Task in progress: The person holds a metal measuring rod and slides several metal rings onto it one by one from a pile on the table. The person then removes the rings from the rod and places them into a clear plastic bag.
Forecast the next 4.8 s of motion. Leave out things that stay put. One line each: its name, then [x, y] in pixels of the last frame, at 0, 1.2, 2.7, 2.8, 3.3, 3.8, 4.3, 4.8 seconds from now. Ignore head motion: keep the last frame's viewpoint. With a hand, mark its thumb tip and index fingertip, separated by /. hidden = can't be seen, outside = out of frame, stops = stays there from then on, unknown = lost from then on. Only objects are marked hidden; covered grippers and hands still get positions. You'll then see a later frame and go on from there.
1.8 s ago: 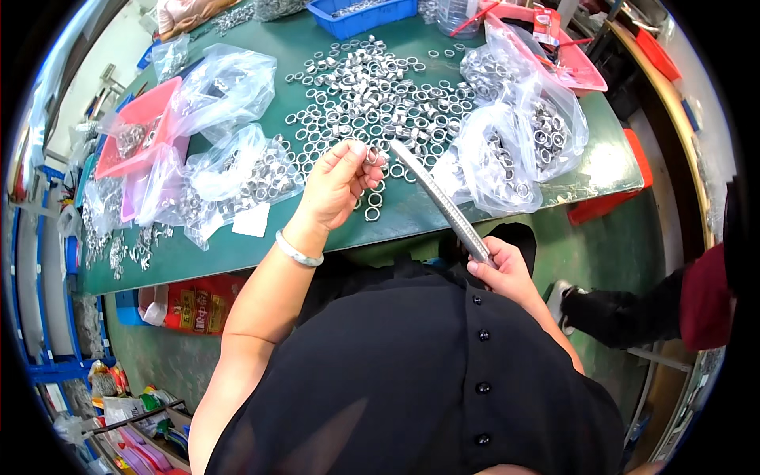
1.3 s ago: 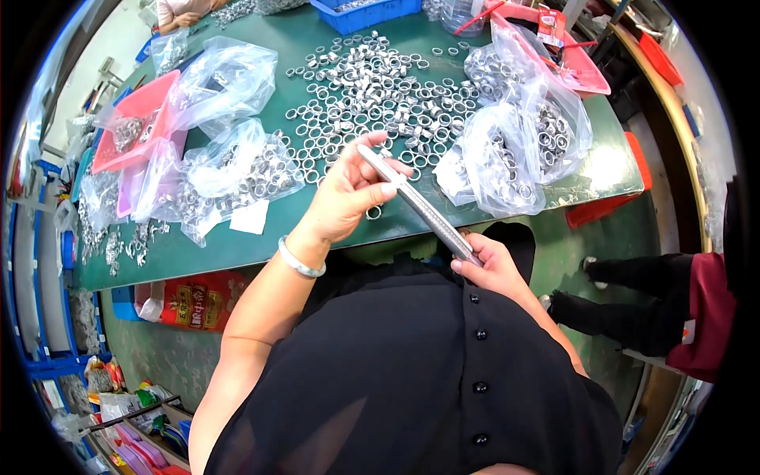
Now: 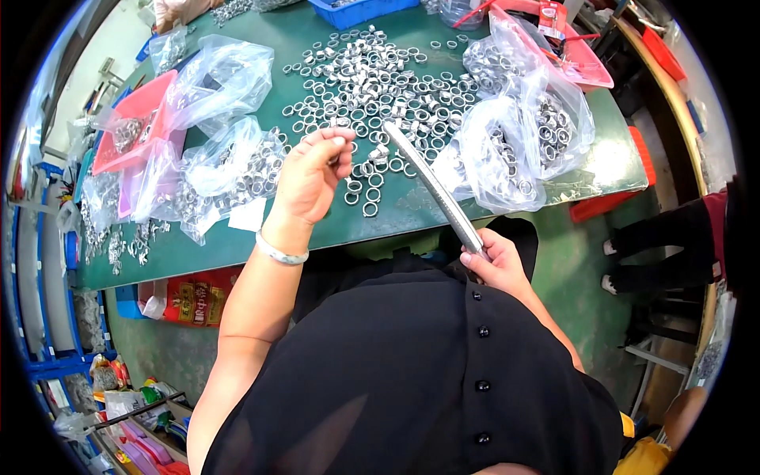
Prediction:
metal ring measuring rod: [439, 190] [445, 187] [424, 189] [420, 190] [401, 191] [397, 190] [400, 189] [401, 184]
silver metal ring: hidden hidden [369, 137] [381, 146] [405, 193] [401, 191] [374, 165] [403, 185]
silver metal ring: hidden hidden [347, 150] [347, 155] [369, 188] [372, 196] [376, 196] [381, 197]
left hand: [341, 143]/[351, 135] [320, 137]/[321, 130] [370, 145]/[365, 115] [374, 158]/[368, 112] [401, 199]/[402, 140] [400, 208]/[401, 151] [376, 176]/[375, 138] [405, 202]/[410, 174]
right hand: [464, 258]/[466, 253] [468, 254]/[471, 250] [454, 252]/[456, 246] [454, 253]/[457, 247] [445, 248]/[451, 244] [439, 251]/[445, 246] [440, 249]/[445, 243] [442, 243]/[445, 234]

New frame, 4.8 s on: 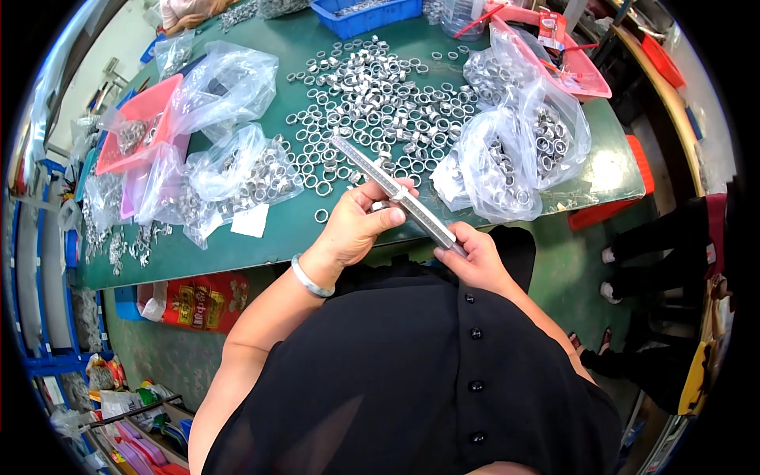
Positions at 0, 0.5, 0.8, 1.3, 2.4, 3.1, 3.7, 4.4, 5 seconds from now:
metal ring measuring rod: [399, 194] [400, 195] [406, 195] [414, 198] [500, 198] [558, 190] [573, 195] stops
silver metal ring: [400, 195] [403, 197] [410, 198] [425, 202] [452, 113] [512, 116] [554, 121] [549, 107] [544, 108]
silver metal ring: [379, 207] [375, 205] [381, 205] [394, 204] [418, 129] hidden hidden [537, 122] [530, 120]
left hand: [403, 212]/[408, 184] [403, 212]/[407, 187] [408, 212]/[413, 188] [422, 218]/[426, 191] [455, 133]/[454, 100] [510, 132]/[513, 106] [557, 126]/[553, 118] [543, 96]/[559, 113] [535, 95]/[554, 113]
right hand: [439, 252]/[442, 243] [441, 255]/[443, 245] [444, 256]/[448, 249] [454, 260]/[458, 251] [507, 268]/[509, 261] [545, 255]/[547, 252] [557, 255]/[558, 253] stops

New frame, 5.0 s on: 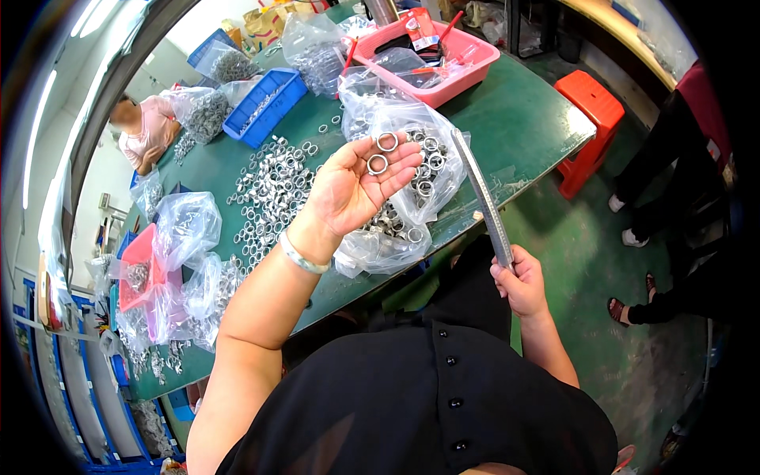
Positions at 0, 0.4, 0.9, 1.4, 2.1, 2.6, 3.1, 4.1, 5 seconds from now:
metal ring measuring rod: [487, 197] [470, 206] [449, 216] [430, 207] [422, 205] [423, 227] [431, 229] [417, 208] [415, 208]
silver metal ring: [387, 141] [390, 143] [398, 152] [434, 209] [410, 192] [359, 151] [377, 161] [414, 209] [408, 205]
silver metal ring: [378, 164] [379, 165] [392, 187] [404, 210] [380, 186] [363, 170] [370, 191] hidden hidden
left hand: [369, 138]/[403, 138] [371, 138]/[404, 139] [388, 155]/[403, 144] [429, 217]/[433, 194] [404, 197]/[411, 182] [337, 142]/[365, 148] [362, 150]/[382, 158] [414, 224]/[428, 201] [411, 213]/[420, 196]

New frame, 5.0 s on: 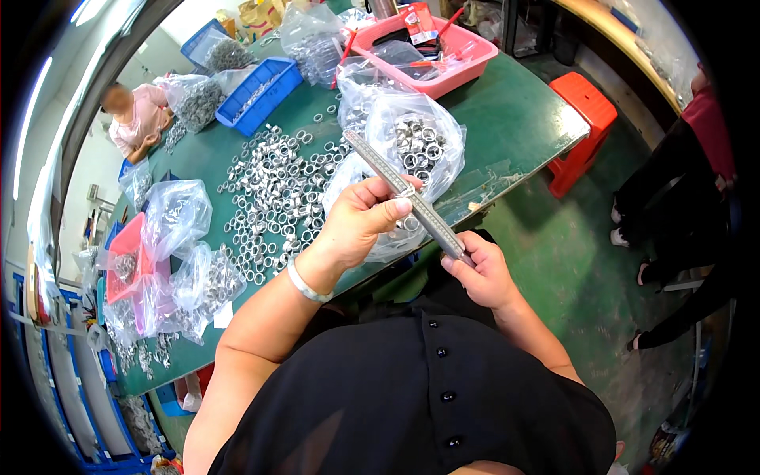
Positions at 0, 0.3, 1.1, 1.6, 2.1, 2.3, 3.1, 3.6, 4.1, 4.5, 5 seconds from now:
metal ring measuring rod: [411, 197] [432, 208] [472, 188] [472, 187] [473, 187] [473, 186] [476, 185] [471, 189] [380, 228] [348, 239] [335, 243]
silver metal ring: [406, 192] [348, 133] [380, 144] [382, 144] [383, 143] [384, 142] hidden hidden hidden hidden hidden
silver metal ring: hidden [335, 169] [361, 173] [362, 172] [363, 172] [364, 171] [353, 59] hidden hidden hidden hidden
left hand: [410, 200]/[418, 184] [338, 131]/[363, 130] [339, 121]/[400, 132] unknown
right hand: [446, 262]/[448, 255] [462, 270]/[463, 264] [486, 259]/[487, 256] stops

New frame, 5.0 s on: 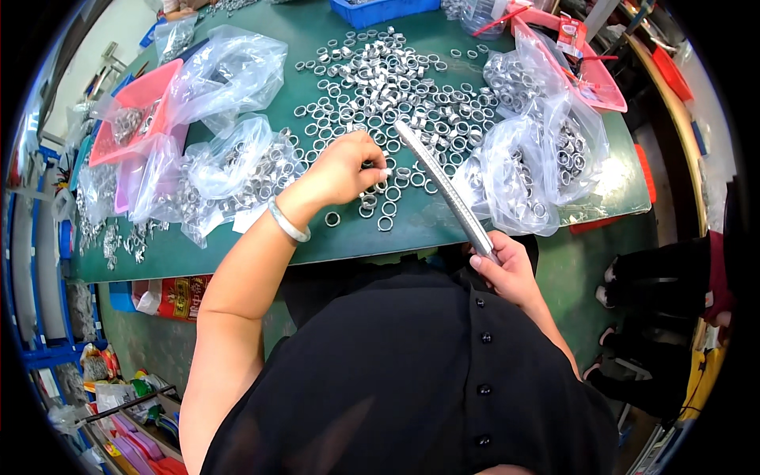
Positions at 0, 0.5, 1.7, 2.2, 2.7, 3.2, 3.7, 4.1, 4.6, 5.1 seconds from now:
metal ring measuring rod: [448, 188] [428, 196] [418, 200] [413, 195] [414, 187] [428, 174] [430, 166] [442, 165] [443, 174] [436, 180]
silver metal ring: [382, 173] [364, 133] [325, 135] [260, 135] [90, 108] hidden hidden hidden hidden hidden
silver metal ring: hidden hidden hidden hidden hidden hidden hidden hidden [343, 133] [321, 99]
left hand: [382, 172]/[382, 162] [356, 117]/[374, 124] [313, 136]/[330, 137] [253, 140]/[262, 132] [91, 107]/[85, 109] [96, 101]/[96, 99] [154, 83]/[154, 74] [313, 146]/[322, 130] [346, 139]/[344, 130] [314, 88]/[319, 90]
right hand: [473, 261]/[475, 255] [464, 261]/[467, 255] [453, 264]/[457, 257] [449, 261]/[454, 252] [450, 249]/[453, 241] [455, 244]/[458, 233] [454, 238]/[456, 227] [460, 244]/[462, 237] [464, 250]/[465, 244] [459, 251]/[463, 246]

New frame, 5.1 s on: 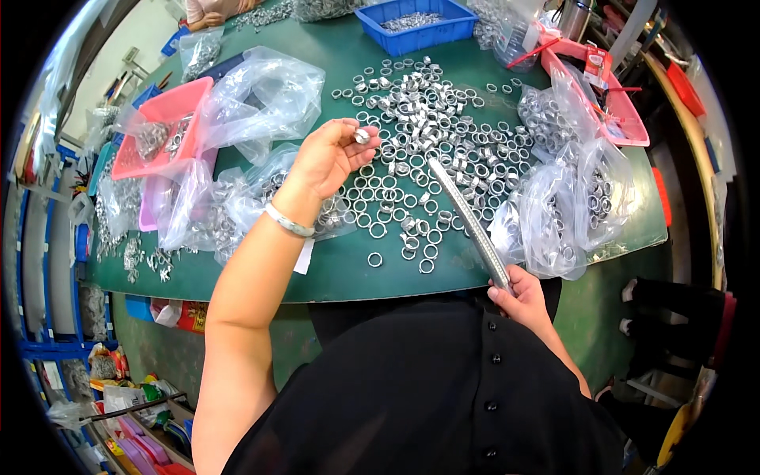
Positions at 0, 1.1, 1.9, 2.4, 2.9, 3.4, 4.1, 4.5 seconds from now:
metal ring measuring rod: [471, 222] [467, 246] [463, 255] [458, 258] [452, 266] [456, 264] [472, 256] [486, 244]
silver metal ring: hidden hidden hidden [452, 90] hidden hidden [409, 65] hidden
left hand: [354, 125]/[359, 126] [414, 107]/[438, 100] [437, 102]/[435, 96] [465, 84]/[469, 83] [500, 135]/[493, 126] [503, 128]/[492, 124] [420, 71]/[427, 59] [214, 82]/[225, 64]
right hand: [490, 292]/[493, 286] [491, 304]/[487, 290] [494, 304]/[485, 290] [491, 303]/[485, 296] [487, 307]/[480, 300] [492, 304]/[482, 295] [496, 303]/[488, 291] [492, 302]/[494, 295]

